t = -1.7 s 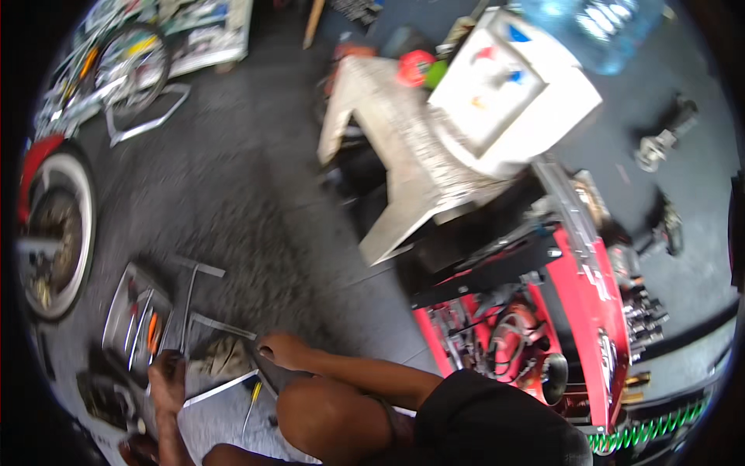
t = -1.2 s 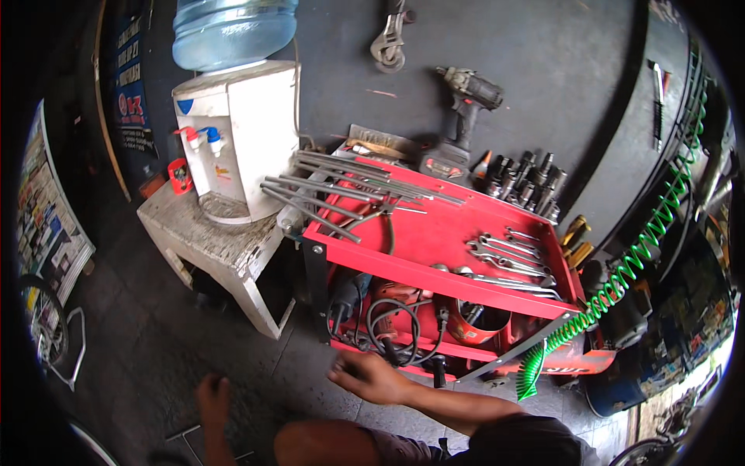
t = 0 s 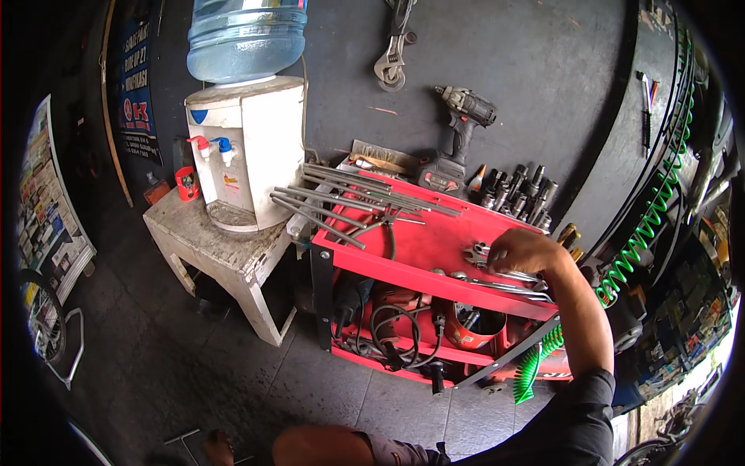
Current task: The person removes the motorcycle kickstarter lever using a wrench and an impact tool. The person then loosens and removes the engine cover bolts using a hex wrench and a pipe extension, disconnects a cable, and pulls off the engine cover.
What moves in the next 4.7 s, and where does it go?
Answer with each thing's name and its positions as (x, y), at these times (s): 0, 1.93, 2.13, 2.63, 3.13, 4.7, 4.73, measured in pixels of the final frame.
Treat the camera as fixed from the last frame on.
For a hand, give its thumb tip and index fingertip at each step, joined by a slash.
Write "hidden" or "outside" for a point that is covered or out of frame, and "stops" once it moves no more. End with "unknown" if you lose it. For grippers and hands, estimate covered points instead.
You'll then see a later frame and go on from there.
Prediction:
silver offset ring wrench: (508, 277) hidden outside hidden hidden hidden hidden

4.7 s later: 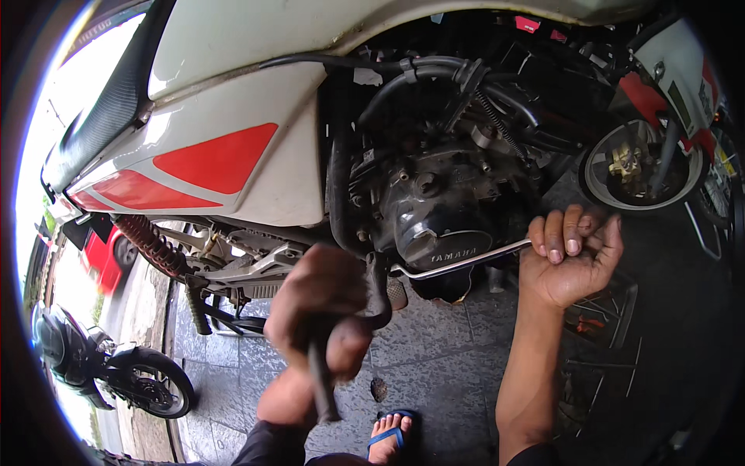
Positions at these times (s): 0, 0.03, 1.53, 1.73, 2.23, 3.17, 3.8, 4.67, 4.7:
silver offset ring wrench: (491, 254) (491, 252) (507, 241) (496, 233) (488, 269) (497, 250) (500, 251) (487, 257) (482, 258)
bent metal kickstarter lever: (347, 323) (330, 318) (357, 164) (357, 162) (359, 149) (321, 151) (331, 160) (347, 160) (345, 160)
left hand: (366, 330)/(348, 295) (375, 290)/(356, 268) (471, 261)/(467, 194) (466, 258)/(464, 194) (464, 271)/(465, 218) (383, 281)/(422, 247) (384, 282)/(410, 242) (390, 276)/(408, 228) (390, 277)/(410, 229)
right hand: (621, 214)/(590, 232) (619, 212)/(588, 230) (599, 201)/(576, 222) (585, 191)/(555, 218) (602, 251)/(581, 260) (596, 223)/(572, 240) (632, 247)/(585, 243) (630, 270)/(558, 207) (625, 275)/(560, 206)

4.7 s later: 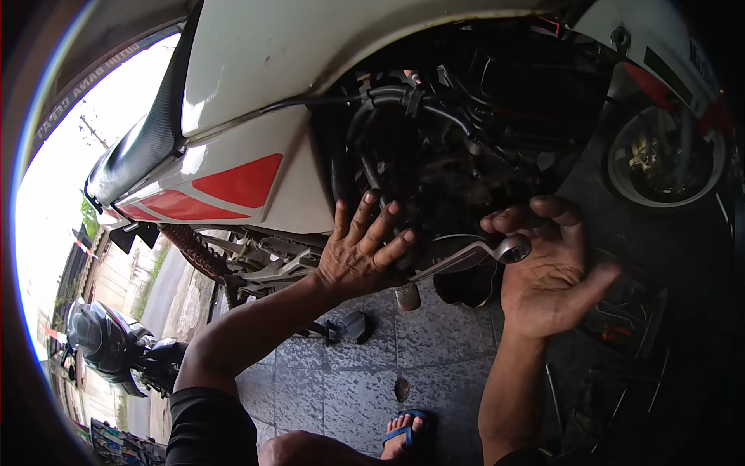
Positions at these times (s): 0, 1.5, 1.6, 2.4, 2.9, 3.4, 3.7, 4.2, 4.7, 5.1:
silver offset ring wrench: (456, 259) hidden hidden (571, 439) outside outside hidden hidden hidden hidden
bent metal kickstarter lever: (369, 172) (404, 222) stops
left hand: (408, 279)/(416, 234) (394, 249)/(408, 209) (390, 248)/(404, 208) (372, 137)/(349, 110) unknown
right hand: (619, 279)/(535, 206) (439, 314)/(455, 291) (442, 299)/(458, 281) (565, 453)/(567, 455) outside outside unknown

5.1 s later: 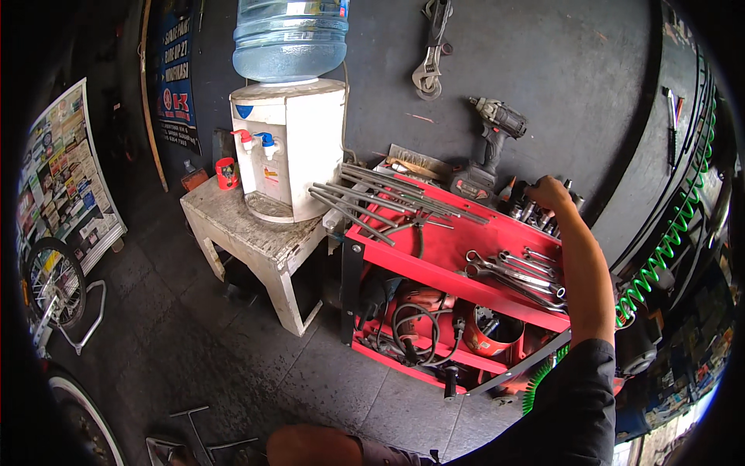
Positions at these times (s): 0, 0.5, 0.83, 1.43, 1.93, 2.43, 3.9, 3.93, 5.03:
cordless impact wrench: (492, 144) (492, 144) (492, 144) (335, 180) (155, 249) hidden hidden hidden hidden
long steel socket: hidden (538, 161) (310, 298) (186, 395) outside hidden hidden hidden hidden
left hand: (187, 448)/(183, 446) (199, 406)/(189, 399) (320, 316)/(303, 291) (197, 389)/(193, 399) outside unknown
right hand: (533, 194)/(539, 196) (528, 169)/(537, 162) (373, 243)/(372, 239) unknown

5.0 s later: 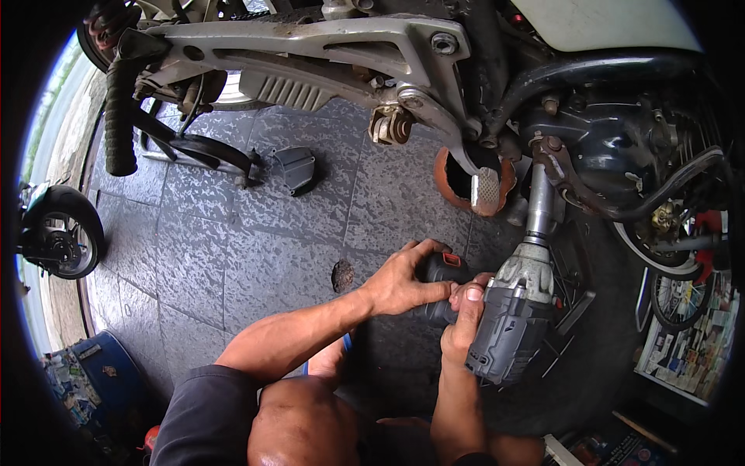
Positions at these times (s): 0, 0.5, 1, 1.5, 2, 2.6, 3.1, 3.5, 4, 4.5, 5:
bent metal kickstarter lever: (658, 198) (658, 198) (658, 198) (658, 198) (658, 198) (658, 198) (658, 198) (658, 198) (658, 198) (471, 247) (471, 363)
cordless impact wrench: (495, 310) (492, 303) (499, 303) (492, 307) (486, 327) (504, 339) (502, 337) (499, 344) (491, 351) (498, 359) (498, 359)
left hand: (453, 289)/(449, 252) (451, 283)/(444, 232) (456, 276)/(446, 251) (448, 270)/(430, 245) (506, 138)/(549, 167) (534, 168)/(547, 179) (541, 159)/(528, 154) (536, 155)/(538, 174) (539, 199)/(524, 201) (520, 214)/(491, 183) (472, 338)/(453, 336)
right hand: (467, 287)/(475, 280) (466, 278)/(486, 263) (467, 286)/(470, 281) (466, 282)/(493, 257) (461, 300)/(495, 277) (491, 314)/(503, 307) (490, 319)/(510, 311) (489, 328)/(512, 319) (463, 336)/(481, 330) (586, 314)/(598, 302) (573, 306)/(572, 296)

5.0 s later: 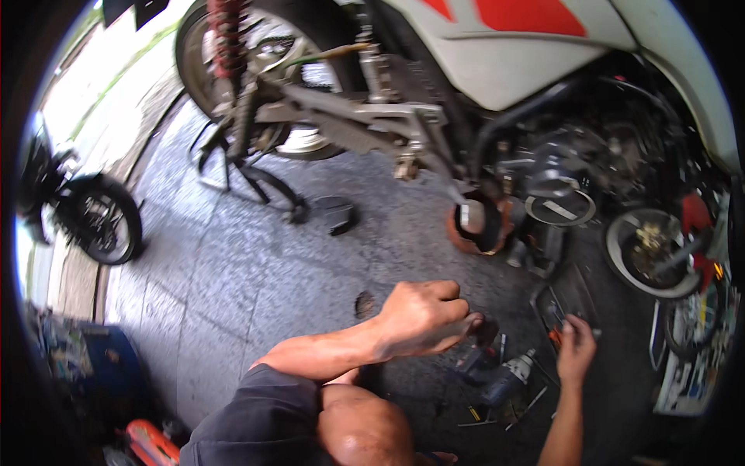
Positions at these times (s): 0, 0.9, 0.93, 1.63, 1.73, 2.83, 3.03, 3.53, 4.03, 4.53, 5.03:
bent metal kickstarter lever: (466, 326) (350, 165) (350, 165) (350, 165) (350, 165) (350, 165) hidden hidden hidden hidden hidden
cordless impact wrench: (498, 373) (498, 373) (498, 373) (502, 372) (502, 374) outside outside outside stops
long steel socket: hidden hidden hidden (449, 302) (445, 303) (547, 405) (562, 420) hidden hidden hidden hidden
left hand: (469, 322)/(454, 319) (350, 182)/(354, 193) (356, 189)/(358, 198) (456, 284)/(463, 292) (450, 285)/(458, 294) (531, 383)/(521, 378) (575, 420)/(565, 419) unknown
right hand: (570, 326)/(569, 318) (549, 377)/(543, 375) (549, 376)/(541, 374) (501, 379)/(532, 361) (501, 381)/(527, 361) outside outside unknown

